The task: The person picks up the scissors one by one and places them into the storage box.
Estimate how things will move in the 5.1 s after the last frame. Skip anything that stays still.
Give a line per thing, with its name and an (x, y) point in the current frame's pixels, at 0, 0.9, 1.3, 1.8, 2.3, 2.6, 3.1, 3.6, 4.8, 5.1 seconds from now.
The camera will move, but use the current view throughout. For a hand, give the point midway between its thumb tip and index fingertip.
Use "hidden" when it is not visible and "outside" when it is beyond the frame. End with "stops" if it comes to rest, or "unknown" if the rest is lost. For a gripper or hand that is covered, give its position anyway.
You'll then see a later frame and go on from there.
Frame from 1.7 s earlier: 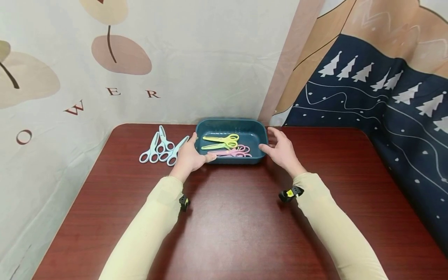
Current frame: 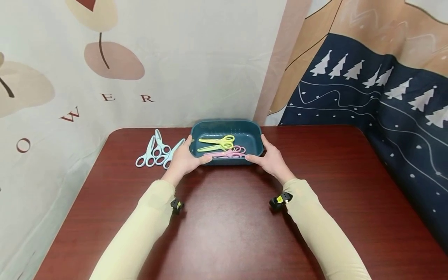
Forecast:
light blue scissors: (148, 153) (148, 153) (148, 153) (148, 153) (149, 152) (149, 152) (146, 152) (148, 152) (160, 144) (165, 141)
left hand: (193, 145) (162, 143) (143, 148) (135, 153) (138, 158) (137, 160) (137, 162) (139, 162) (148, 148) (152, 143)

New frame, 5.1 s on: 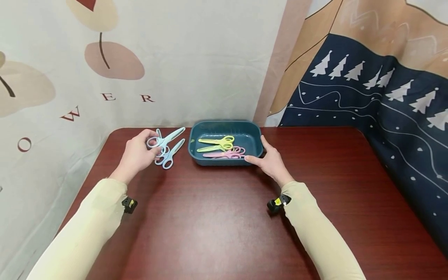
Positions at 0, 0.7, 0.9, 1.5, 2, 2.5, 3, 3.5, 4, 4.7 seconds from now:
light blue scissors: (165, 141) (173, 135) (177, 133) (184, 130) (190, 128) (196, 127) (201, 126) (207, 127) (210, 129) (213, 130)
left hand: (152, 143) (162, 136) (165, 134) (171, 130) (178, 127) (184, 125) (189, 123) (196, 123) (198, 123) (200, 124)

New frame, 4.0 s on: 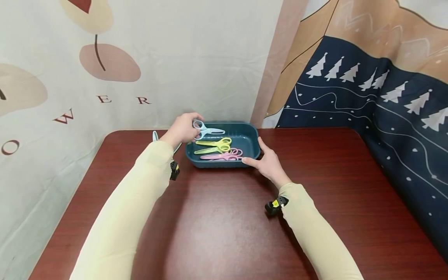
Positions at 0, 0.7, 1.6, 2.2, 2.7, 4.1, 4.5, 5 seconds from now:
light blue scissors: (207, 131) (210, 132) (212, 135) (213, 139) stops
left hand: (195, 125) (197, 126) (195, 129) (196, 128) (189, 125) (161, 136) (155, 139) (150, 145)

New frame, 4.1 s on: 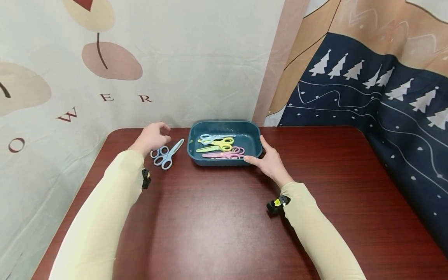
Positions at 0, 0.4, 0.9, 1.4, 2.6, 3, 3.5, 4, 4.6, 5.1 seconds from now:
light blue scissors: (159, 148) (159, 148) (159, 148) (161, 142) stops
left hand: (163, 134) (157, 138) (152, 143) (152, 150) (152, 154) (152, 153) (151, 150) (150, 146) (143, 142) (142, 139)

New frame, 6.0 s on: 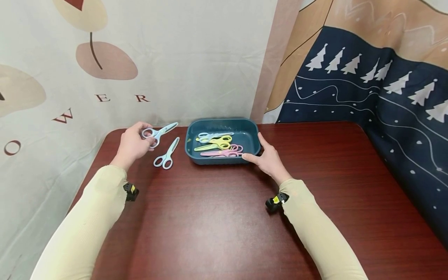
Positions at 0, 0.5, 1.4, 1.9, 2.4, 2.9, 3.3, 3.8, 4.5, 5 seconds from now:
light blue scissors: (158, 134) (163, 131) (174, 127) (183, 125) (190, 124) (197, 126) (202, 126) (210, 128) (217, 131) (222, 132)
left hand: (145, 134) (150, 131) (161, 127) (170, 125) (177, 123) (186, 124) (191, 123) (199, 123) (206, 124) (209, 125)

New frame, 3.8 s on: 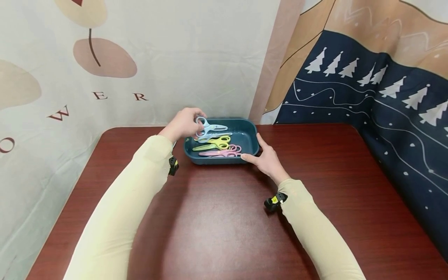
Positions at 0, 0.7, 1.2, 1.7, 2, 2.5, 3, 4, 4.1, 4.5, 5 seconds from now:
light blue scissors: (209, 128) (217, 131) (221, 132) (224, 132) stops
left hand: (198, 123) (205, 124) (208, 125) (209, 125) (208, 125) (209, 125) (203, 119) (169, 127) (167, 128) (159, 135) (154, 140)

